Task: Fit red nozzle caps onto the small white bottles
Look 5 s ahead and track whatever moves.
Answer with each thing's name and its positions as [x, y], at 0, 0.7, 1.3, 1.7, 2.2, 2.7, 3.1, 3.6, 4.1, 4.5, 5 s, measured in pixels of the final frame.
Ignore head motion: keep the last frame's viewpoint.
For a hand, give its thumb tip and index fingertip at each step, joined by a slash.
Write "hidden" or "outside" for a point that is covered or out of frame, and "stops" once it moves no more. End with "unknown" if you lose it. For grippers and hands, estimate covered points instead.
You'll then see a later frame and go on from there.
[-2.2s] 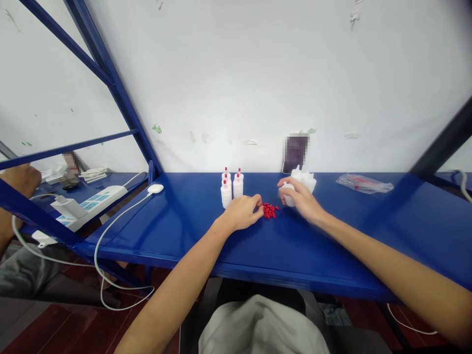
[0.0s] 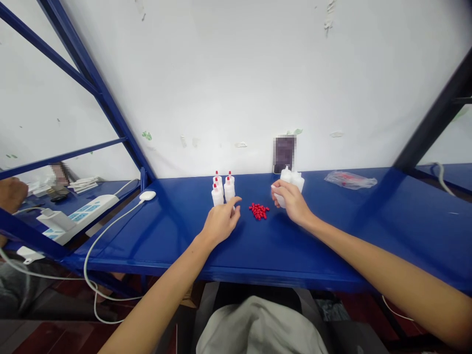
stack of white nozzle tops: [280, 199] [272, 205] [275, 210] [273, 210] [268, 205] [269, 213] [272, 206] hidden hidden hidden hidden
white nozzle top: hidden hidden hidden hidden hidden hidden hidden hidden hidden [238, 194] [232, 201]
small red nozzle cap: hidden [260, 187] [245, 192] [237, 195] [228, 198] [229, 198] [230, 199] [230, 199] [230, 199] hidden hidden
left hand: [238, 209]/[241, 201] [262, 192]/[260, 191] [272, 202]/[269, 199] [268, 201]/[269, 201] [230, 200]/[230, 199] [236, 206]/[236, 199] [252, 217]/[259, 205] [257, 220]/[258, 219] [257, 222]/[260, 222] [239, 200]/[235, 199] [232, 196]/[232, 192]
right hand: [272, 188]/[274, 195] [265, 195]/[264, 207] [263, 196]/[267, 207] [262, 196]/[259, 191] [261, 205]/[258, 204] [262, 219]/[263, 218] [255, 212]/[257, 212] [254, 217]/[256, 217] [258, 221]/[257, 219] [259, 205]/[257, 201] [267, 202]/[266, 203]

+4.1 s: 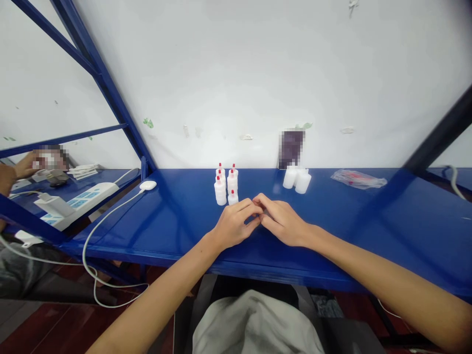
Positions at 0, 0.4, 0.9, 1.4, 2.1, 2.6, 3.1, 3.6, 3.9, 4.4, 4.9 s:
white nozzle top: hidden [242, 187] [234, 194] stops
left hand: [259, 217]/[262, 217] [241, 193]/[237, 193] [234, 189]/[234, 185] [248, 205]/[252, 201] [256, 207]/[256, 205] [260, 215]/[263, 213] [258, 214]/[261, 212] [257, 211]/[265, 206] [259, 214]/[266, 208] [255, 206]/[258, 205] [256, 208]/[259, 201]
right hand: [260, 216]/[260, 214] [262, 200]/[260, 196] [270, 198]/[268, 198] [272, 203]/[273, 204] [257, 202]/[257, 203] [263, 213]/[254, 201] [262, 211]/[254, 197] [260, 209]/[251, 200] [262, 212]/[252, 199] [260, 204]/[254, 190] [259, 197]/[255, 189]

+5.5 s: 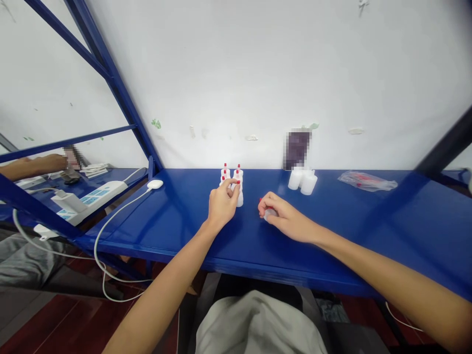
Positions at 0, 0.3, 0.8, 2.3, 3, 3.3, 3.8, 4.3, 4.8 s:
white nozzle top: hidden [258, 228] [259, 224] [256, 214] [255, 207] [242, 189] [236, 184] stops
stack of white nozzle tops: hidden hidden [307, 184] [307, 184] [307, 184] [307, 183] [307, 183] [289, 196] [283, 194]
small red nozzle cap: hidden hidden hidden hidden [261, 206] [250, 183] [236, 178] stops
left hand: [239, 186]/[239, 185] [240, 192]/[241, 186] [261, 231]/[259, 221] [261, 222]/[263, 212] [262, 213]/[264, 202] [252, 194]/[247, 184] [244, 189]/[236, 181] [241, 187]/[235, 181] [240, 186]/[234, 180]
right hand: [268, 217]/[263, 219] [257, 226]/[255, 225] [274, 216]/[276, 217] [273, 220]/[273, 221] [263, 207]/[264, 209] [278, 186]/[278, 189] [312, 172]/[315, 171] [289, 187]/[288, 188] [279, 195]/[274, 192]

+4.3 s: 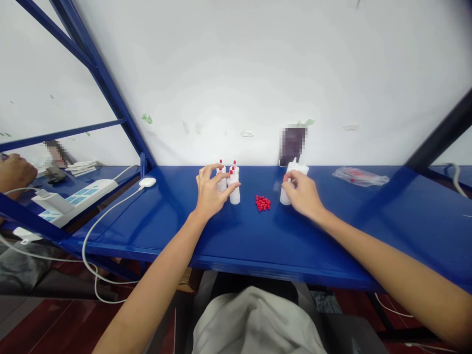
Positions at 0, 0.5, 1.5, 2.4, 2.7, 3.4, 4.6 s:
stack of white nozzle tops: [286, 193] [280, 190] [287, 188] [267, 207] hidden hidden [279, 202]
left hand: [238, 184]/[232, 178] [237, 183]/[231, 177] [258, 211]/[259, 210] [264, 207]/[268, 204] [265, 211]/[272, 210] [235, 184]/[238, 179] [258, 210]/[263, 204]
right hand: [286, 183]/[285, 184] [276, 191]/[271, 189] [275, 186]/[278, 191] [266, 208]/[260, 212] [263, 210]/[266, 216] [270, 197]/[280, 210] [272, 188]/[275, 204]

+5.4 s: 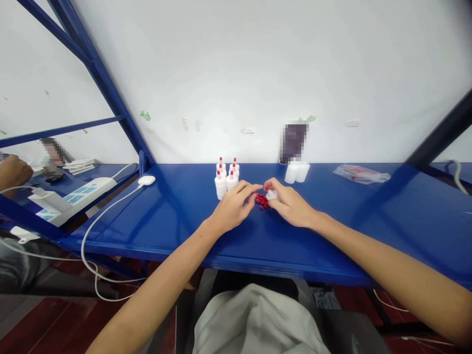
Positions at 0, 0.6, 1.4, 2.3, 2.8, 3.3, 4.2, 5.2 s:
stack of white nozzle tops: [272, 197] [272, 204] [274, 205] hidden hidden hidden [283, 207] hidden
white nozzle top: [271, 195] [235, 202] [222, 204] stops
white nozzle top: hidden hidden hidden hidden [266, 198] [223, 198] hidden [221, 198]
left hand: [255, 197]/[264, 189] [231, 203]/[236, 202] [267, 202]/[277, 198] [270, 208]/[280, 205] [257, 197]/[258, 194] [223, 196]/[225, 193] [260, 200]/[259, 192] [274, 211]/[274, 210]
right hand: [270, 201]/[265, 193] [262, 209]/[256, 196] [265, 207]/[259, 197] [264, 203]/[258, 199] [264, 203]/[257, 193] [266, 197]/[261, 195] [264, 187]/[260, 192] [274, 202]/[264, 193]

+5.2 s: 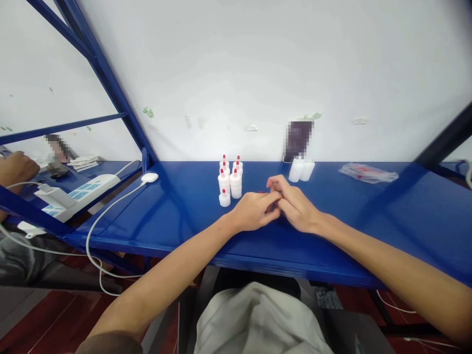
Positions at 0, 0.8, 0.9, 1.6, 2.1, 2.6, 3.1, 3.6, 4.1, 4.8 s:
stack of white nozzle tops: hidden hidden hidden hidden [280, 191] [278, 195] [279, 200] [277, 204] [276, 208] [282, 211]
left hand: [277, 209]/[278, 209] [219, 177]/[214, 179] [221, 180]/[217, 181] [230, 191]/[226, 194] [258, 203]/[260, 201] [259, 204]/[261, 206] [259, 205]/[256, 205] [260, 209]/[259, 212] [269, 197]/[275, 195] [276, 208]/[276, 205]
right hand: [278, 201]/[268, 191] [286, 190]/[281, 179] [286, 190]/[282, 179] [280, 184]/[274, 183] [277, 193]/[274, 198] [274, 196]/[272, 202] [273, 204]/[277, 207] [271, 207]/[274, 210] [269, 198]/[270, 213] [273, 205]/[282, 219]

